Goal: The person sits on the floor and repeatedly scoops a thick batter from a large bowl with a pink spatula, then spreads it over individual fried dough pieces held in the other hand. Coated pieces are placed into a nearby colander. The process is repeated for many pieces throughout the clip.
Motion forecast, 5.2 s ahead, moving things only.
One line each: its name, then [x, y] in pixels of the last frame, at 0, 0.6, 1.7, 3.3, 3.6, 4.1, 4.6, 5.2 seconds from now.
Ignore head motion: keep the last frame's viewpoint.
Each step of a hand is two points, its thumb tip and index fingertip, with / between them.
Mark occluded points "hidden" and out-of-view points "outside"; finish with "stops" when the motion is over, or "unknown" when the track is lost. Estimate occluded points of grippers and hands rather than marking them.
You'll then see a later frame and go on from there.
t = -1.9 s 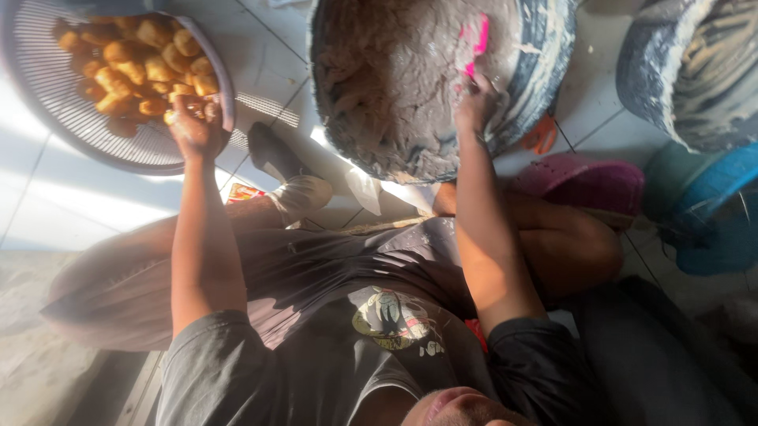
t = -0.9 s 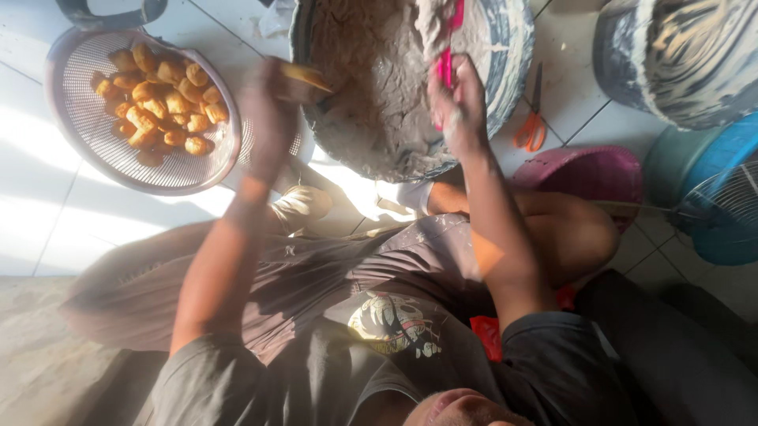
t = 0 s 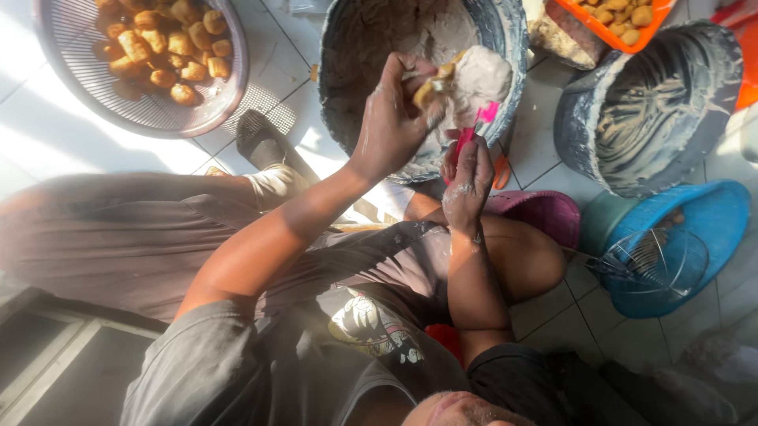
pink spatula: [474, 128] [498, 132] [482, 140] [469, 107] [455, 87] [450, 65] [454, 37] [451, 100]
golden fried dough piece: [434, 85] [437, 92] [425, 107] hidden hidden hidden hidden hidden
golden fried dough piece: hidden hidden hidden hidden hidden [153, 73] [151, 70] [407, 119]
left hand: [444, 98]/[426, 70] [431, 122]/[443, 73] [439, 124]/[440, 79] unknown
right hand: [470, 141]/[447, 137] [495, 155]/[499, 144] [485, 162]/[489, 149] [468, 118]/[454, 116] [448, 85]/[445, 85] [449, 43]/[439, 42] [456, 27]/[445, 25] [412, 124]/[420, 118]

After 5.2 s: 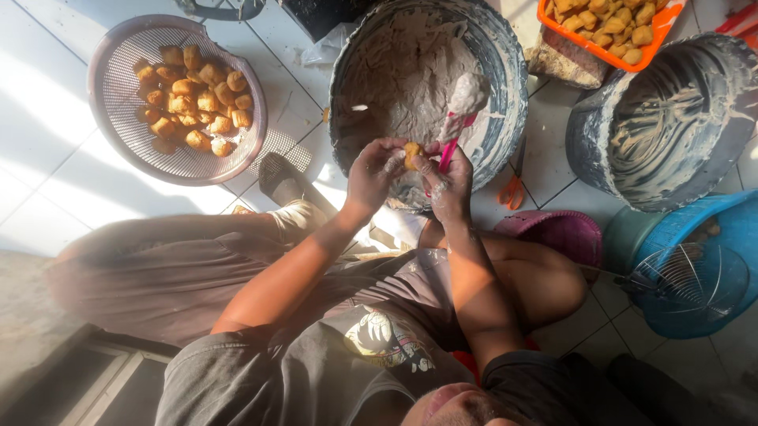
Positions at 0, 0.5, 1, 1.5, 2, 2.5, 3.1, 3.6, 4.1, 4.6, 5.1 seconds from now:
pink spatula: [454, 134] [468, 140] [464, 155] [481, 163] [480, 166] [439, 170] [454, 174] [448, 183] [459, 162] [457, 134] [462, 98]
golden fried dough piece: [412, 154] [423, 169] [422, 123] [440, 141] [442, 139] [424, 126] [421, 137] hidden hidden hidden hidden
left hand: [403, 157]/[408, 147] [411, 174]/[419, 161] [420, 121]/[419, 120] [430, 148]/[447, 112] [440, 176]/[445, 114] [422, 147]/[419, 109] [438, 162]/[406, 78] unknown
right hand: [417, 159]/[425, 151] [439, 165]/[445, 159] [471, 168]/[437, 178] [480, 175]/[478, 169] [483, 183]/[476, 176] [448, 188]/[420, 200] [454, 200]/[440, 196] [451, 198]/[435, 201] [465, 166]/[447, 174] [453, 114]/[446, 114] [460, 76]/[451, 75]

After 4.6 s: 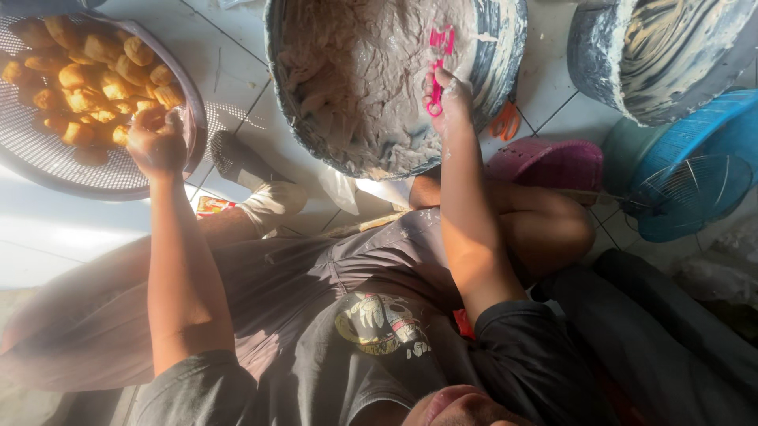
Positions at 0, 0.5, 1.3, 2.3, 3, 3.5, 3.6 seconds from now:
pink spatula: [438, 67] [440, 16] [440, 95] [458, 113] [434, 141] [467, 146] [458, 149]
golden fried dough piece: [147, 110] [142, 120] hidden [396, 148] [419, 150] [406, 162] [416, 161]
left hand: [178, 101]/[161, 95] [156, 111]/[139, 108] [388, 161]/[405, 125] [385, 148]/[388, 142] [427, 185]/[409, 112] [396, 213]/[411, 115] [406, 213]/[417, 126]
right hand: [431, 41]/[422, 42] outside [407, 152]/[418, 135] [417, 148]/[423, 140] [434, 157]/[424, 148] [470, 167]/[462, 153] [459, 169]/[453, 155]

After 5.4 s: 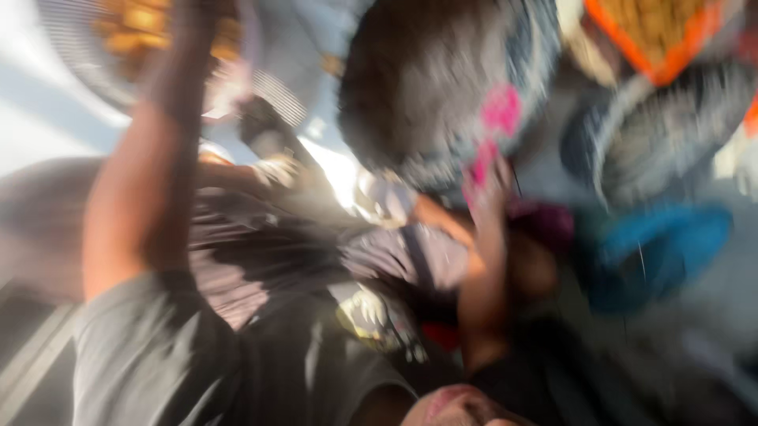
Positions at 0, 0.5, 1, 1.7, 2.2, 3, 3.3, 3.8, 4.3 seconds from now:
pink spatula: [491, 142] [433, 95] [456, 45] [497, 113] [488, 130] [497, 147] [491, 157] [498, 149] [468, 146]
golden fried dough piece: hidden hidden [181, 49] [448, 131] [459, 91] [479, 111] [476, 118] [471, 127] [443, 103]
right hand: [467, 151]/[481, 127] [430, 67]/[423, 63] [455, 22]/[441, 21] [468, 139]/[470, 136] [489, 149]/[462, 147] [493, 164]/[492, 157] [488, 173]/[489, 163] [492, 166]/[495, 154] [473, 178]/[460, 169]

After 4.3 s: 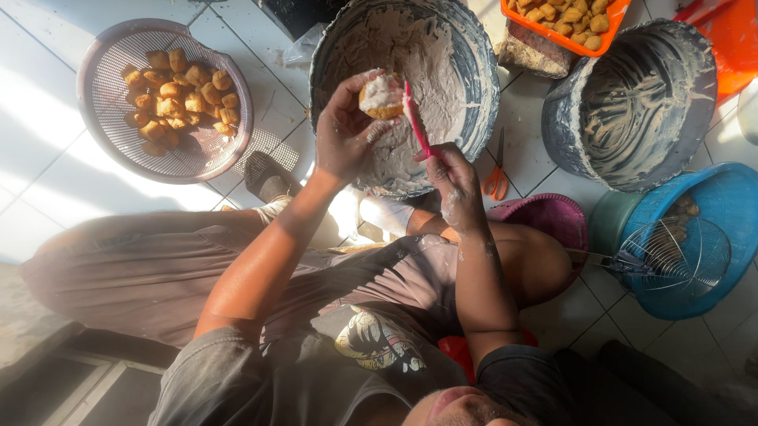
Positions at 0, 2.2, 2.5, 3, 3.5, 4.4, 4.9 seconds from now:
pink spatula: [420, 133] [440, 145] [416, 135] [403, 97] [407, 91] [436, 123] [438, 127]
golden fried dough piece: hidden hidden hidden [223, 140] [362, 108] [395, 150] [389, 157]
left hand: [394, 122]/[382, 74] [169, 43]/[132, 29] [217, 125]/[182, 88] [231, 123]/[228, 117] [348, 109]/[348, 82] [384, 146]/[374, 130] [396, 159]/[396, 157]
right hand: [432, 158]/[422, 156] [440, 147]/[429, 151] [408, 126]/[402, 128] [400, 76]/[387, 78] [385, 113]/[392, 102] [409, 153]/[418, 142] [409, 153]/[421, 145]

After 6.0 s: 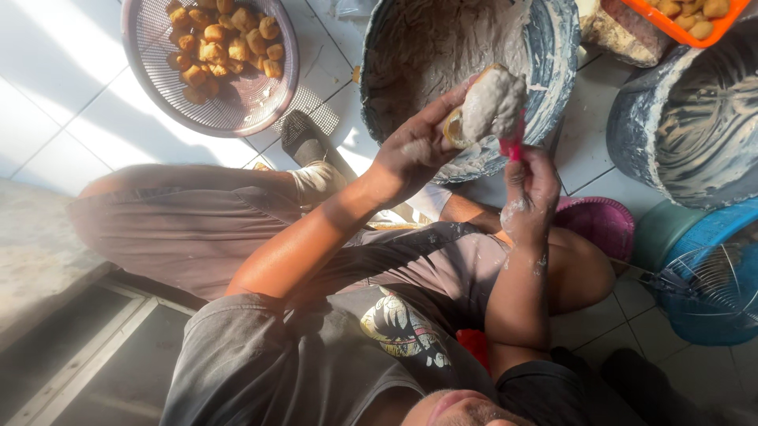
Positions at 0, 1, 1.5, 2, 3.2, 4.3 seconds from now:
pink spatula: [513, 142] [485, 149] [502, 136] [522, 109] [520, 59] [525, 110]
golden fried dough piece: [476, 112] [447, 97] hidden hidden hidden hidden
left hand: [432, 147]/[474, 86] [451, 125]/[443, 77] unknown
right hand: [511, 164]/[510, 151] [491, 163]/[485, 154] [504, 154]/[489, 156] [517, 115]/[510, 110] [528, 44]/[517, 39] [507, 132]/[510, 129]

